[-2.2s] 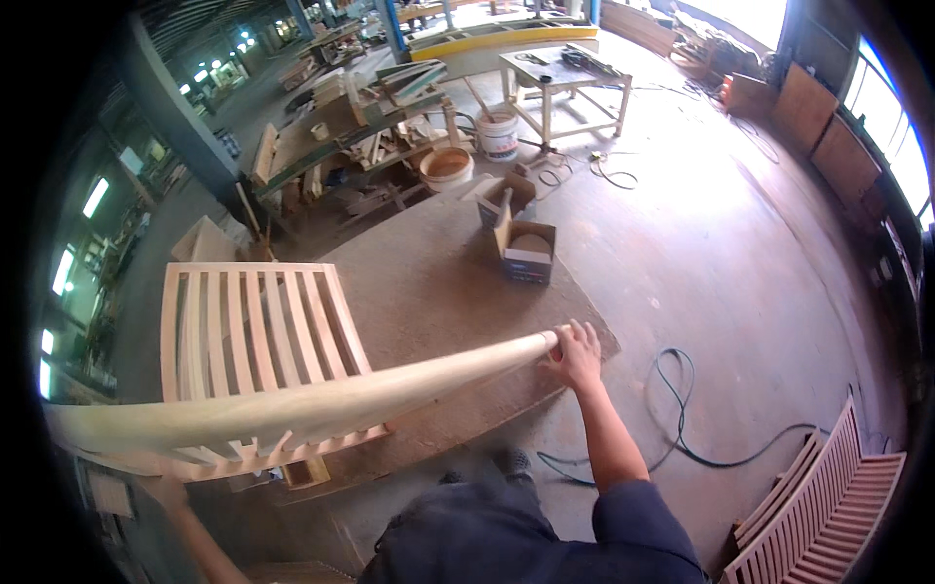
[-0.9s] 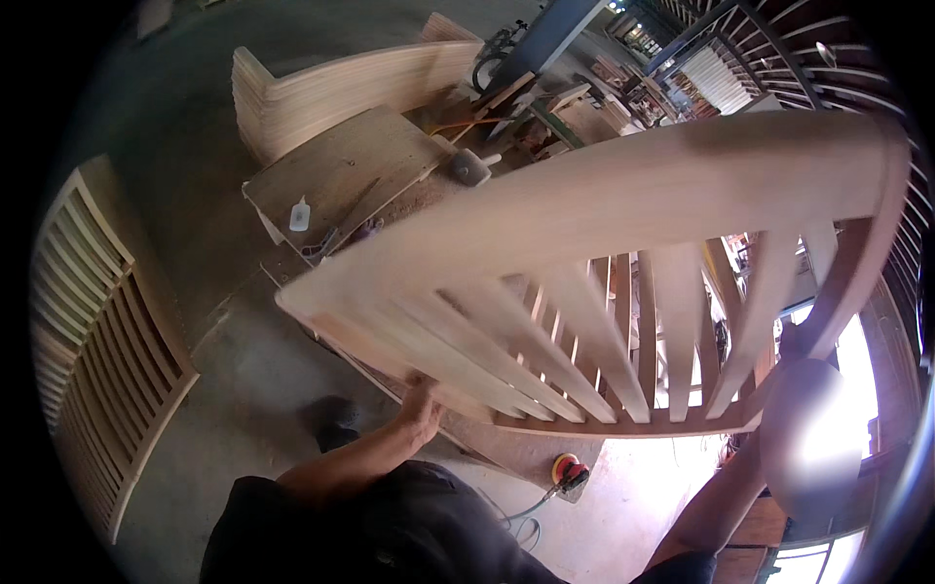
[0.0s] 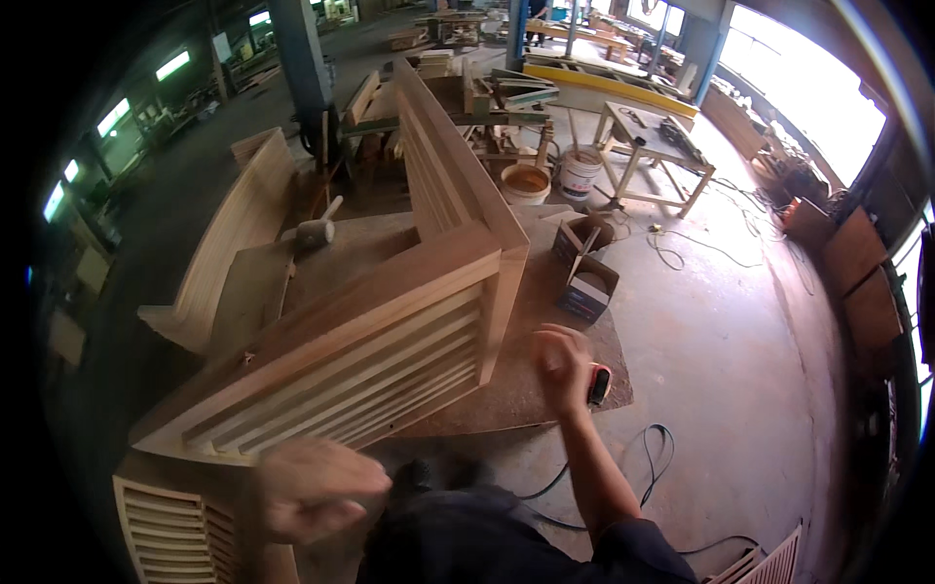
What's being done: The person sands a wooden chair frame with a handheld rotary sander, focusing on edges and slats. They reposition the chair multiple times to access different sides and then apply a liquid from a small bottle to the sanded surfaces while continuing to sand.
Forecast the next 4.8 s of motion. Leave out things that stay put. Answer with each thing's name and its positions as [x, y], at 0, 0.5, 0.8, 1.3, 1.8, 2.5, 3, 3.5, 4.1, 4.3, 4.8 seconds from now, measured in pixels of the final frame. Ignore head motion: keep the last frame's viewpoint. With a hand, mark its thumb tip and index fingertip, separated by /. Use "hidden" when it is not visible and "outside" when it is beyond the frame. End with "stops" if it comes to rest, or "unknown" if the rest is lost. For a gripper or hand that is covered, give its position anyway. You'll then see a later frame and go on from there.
slatted wooden chair frame: [416, 299] [431, 300] [423, 297] [422, 283] [416, 293] [324, 329] [261, 366] [254, 371] [205, 401] [211, 394] [271, 371]
red and yellow rotary sander: [598, 384] [588, 377] [565, 341] [537, 270] [514, 294] [586, 296] [224, 369] [219, 374] [398, 243] [434, 234] [497, 205]
left hand: [369, 521]/[379, 481] [373, 323]/[347, 277] [346, 314]/[331, 288] [352, 316]/[344, 292] [350, 310]/[339, 289] [290, 416]/[254, 329] [203, 437]/[161, 428] [195, 444]/[162, 421] [172, 435]/[166, 406] [172, 434]/[175, 412] [162, 442]/[167, 402]
right hand: [535, 355]/[541, 334] [579, 385]/[599, 365] [552, 356]/[585, 341] [504, 296]/[571, 287] [486, 315]/[545, 309] [601, 311]/[642, 257] [287, 375]/[256, 313] [278, 381]/[259, 321] [485, 251]/[435, 135] [527, 239]/[462, 120] [533, 205]/[513, 142]

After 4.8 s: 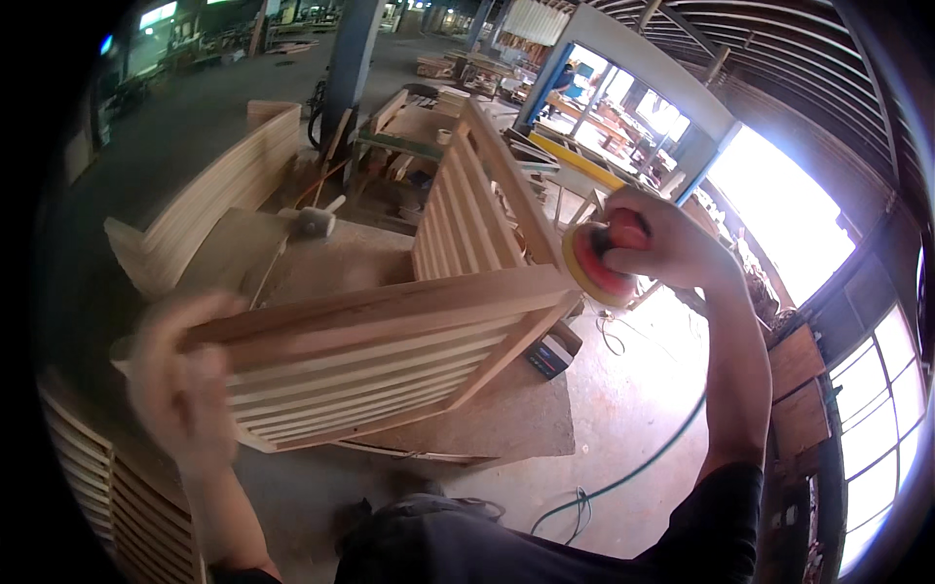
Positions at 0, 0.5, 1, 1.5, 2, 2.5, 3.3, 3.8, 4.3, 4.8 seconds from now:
slatted wooden chair frame: [424, 314] [484, 301] [484, 303] [485, 303] [473, 356] [468, 363] [485, 314] [488, 305] [486, 300] [479, 302]
red and yellow rotary sander: [603, 255] [548, 224] [550, 226] [555, 229] [512, 271] [529, 275] [563, 238] [556, 222] [554, 223] [544, 237]
left hand: [204, 352]/[214, 308] [361, 289]/[320, 313] [345, 287]/[310, 313] [345, 287]/[310, 307] [332, 288]/[301, 306] [329, 289]/[298, 306] [342, 284]/[311, 310] [349, 285]/[317, 303] [352, 286]/[321, 312] [343, 287]/[315, 313]
right hand: [613, 263]/[608, 218] [550, 245]/[538, 197] [555, 244]/[542, 198] [558, 252]/[548, 201] [523, 281]/[499, 226] [540, 288]/[515, 237] [563, 256]/[554, 213] [561, 243]/[555, 202] [556, 244]/[546, 198] [547, 258]/[537, 208]

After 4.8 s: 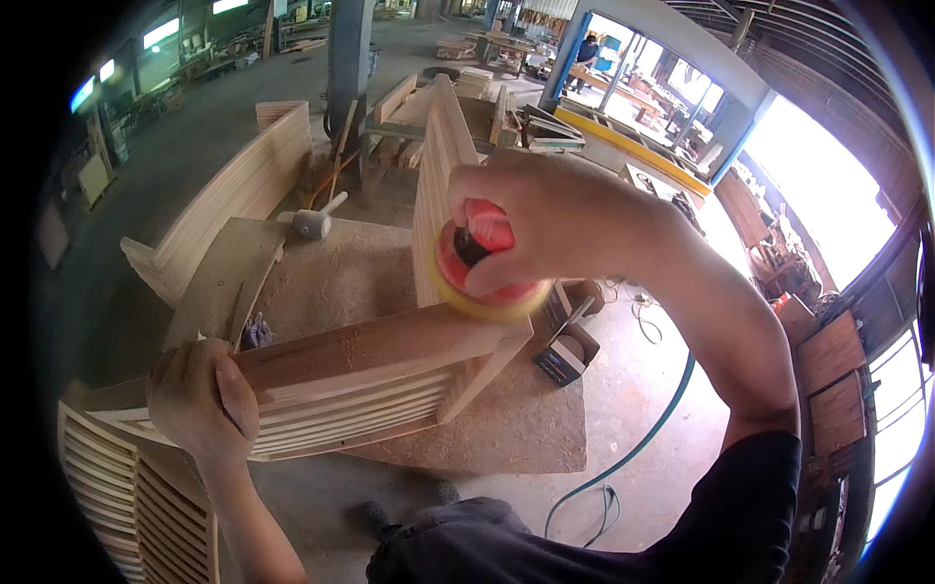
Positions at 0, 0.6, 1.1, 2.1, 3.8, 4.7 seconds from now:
slatted wooden chair frame: [402, 343] [411, 347] [410, 345] [399, 353] [391, 338] [464, 340]
red and yellow rotary sander: [482, 253] [513, 255] [502, 241] [510, 277] [536, 436] [545, 442]
left hand: [219, 353]/[221, 367] [216, 353]/[217, 364] [216, 353]/[215, 363] [216, 354]/[214, 367] [135, 397]/[144, 368] [224, 192]/[230, 183]
right hand: [485, 284]/[473, 212] [490, 293]/[480, 214] [478, 267]/[474, 199] [491, 312]/[473, 237] [524, 442]/[533, 418] [567, 325]/[539, 320]

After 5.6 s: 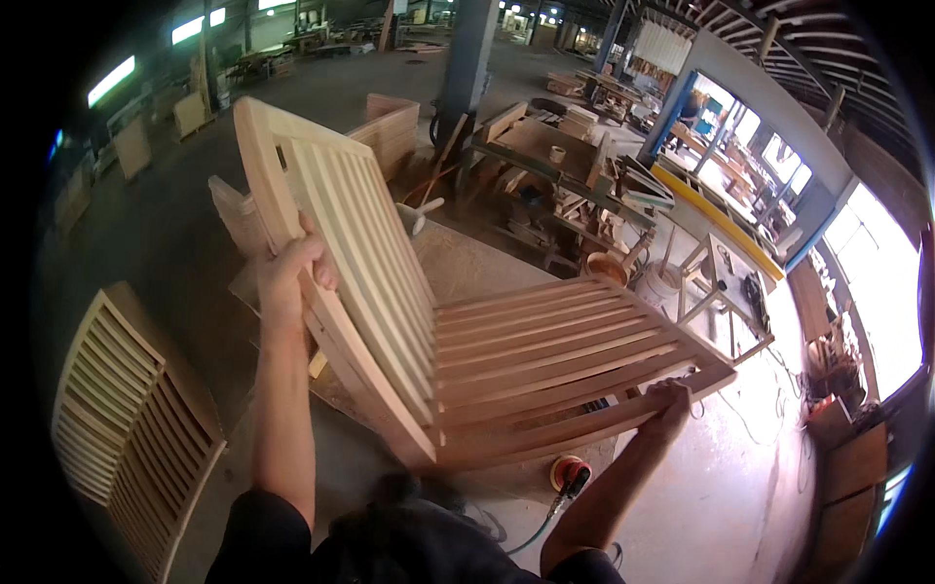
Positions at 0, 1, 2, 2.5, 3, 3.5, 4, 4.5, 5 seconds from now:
slatted wooden chair frame: [438, 343] [530, 354] [637, 388] [619, 392] [590, 373] [568, 371] [574, 391] [593, 392] [586, 388]
red and yellow rotary sander: [570, 474] [570, 474] [592, 471] [682, 474] [731, 439] [689, 410] [670, 425] [698, 462] [724, 420]
left hand: [312, 240]/[312, 221] [389, 427]/[392, 433] [721, 331]/[684, 344] [708, 302]/[675, 323] [705, 324]/[695, 322] [708, 322]/[694, 323] [712, 326]/[690, 327] [718, 308]/[693, 329] [718, 314]/[689, 325]
right hand: [675, 384]/[675, 379] [644, 418]/[666, 403] [580, 475]/[598, 467] [667, 498]/[676, 457] [710, 455]/[733, 415] [623, 457]/[621, 449] [672, 429]/[681, 403] [701, 475]/[697, 447] [688, 448]/[719, 406]

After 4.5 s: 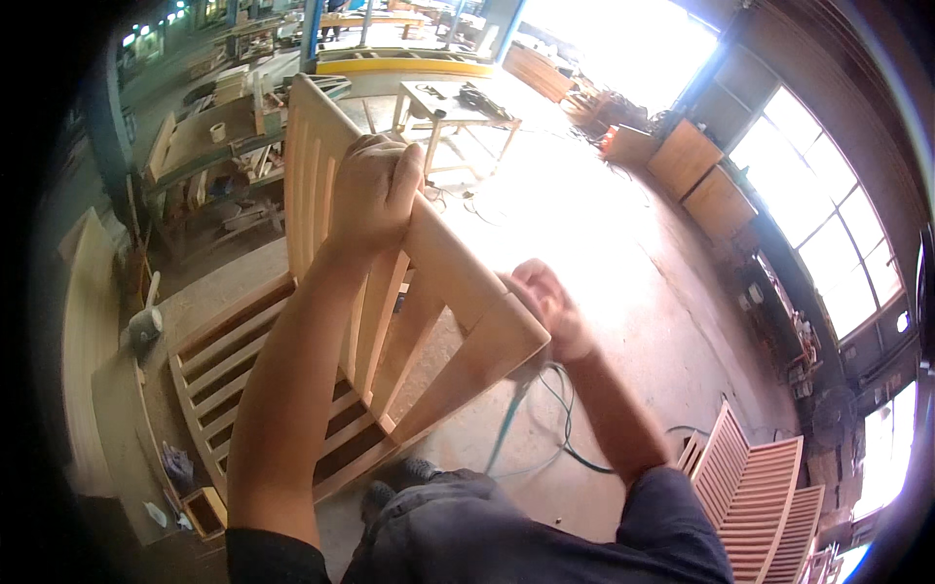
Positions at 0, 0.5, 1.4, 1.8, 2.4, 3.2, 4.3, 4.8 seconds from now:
slatted wooden chair frame: [365, 336] [359, 335] [366, 330] [376, 321] [388, 313] [408, 357] [342, 420] hidden
red and yellow rotary sander: [523, 307] [500, 281] [499, 281] [515, 309] [443, 371] [473, 375] [460, 216] [449, 142]
left hand: [411, 149]/[404, 188] [417, 152]/[399, 186] [406, 161]/[391, 187] [407, 161]/[397, 184] [354, 240]/[366, 194] [463, 433]/[423, 444] outside unknown
right hand: [540, 306]/[512, 281] [493, 322]/[488, 249] [491, 310]/[459, 248] [518, 318]/[495, 286] [445, 378]/[430, 351] [478, 381]/[461, 356] [465, 220]/[469, 195] [441, 144]/[440, 113]

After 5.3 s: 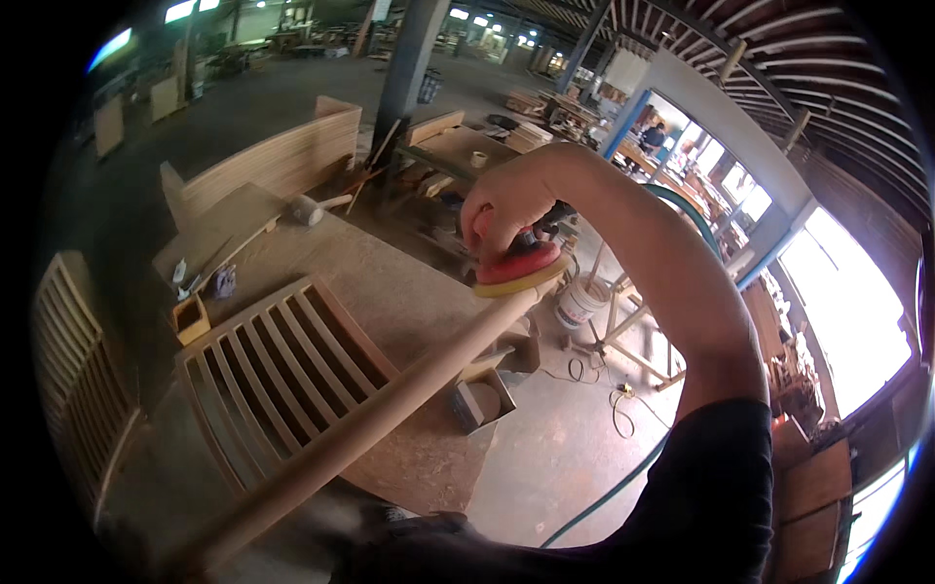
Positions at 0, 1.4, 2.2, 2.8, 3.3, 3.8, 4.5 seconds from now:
slatted wooden chair frame: hidden [354, 351] [356, 354] [386, 331] [390, 332] [406, 340] [385, 334]
red and yellow rotary sander: [516, 260] [567, 288] [548, 306] [521, 245] [488, 268] [526, 263] [512, 255]
right hand: [491, 271]/[485, 249] [551, 297]/[589, 279] [534, 315]/[571, 299] [488, 251]/[497, 228] [457, 280]/[462, 272] [522, 268]/[530, 232] [487, 259]/[491, 231]

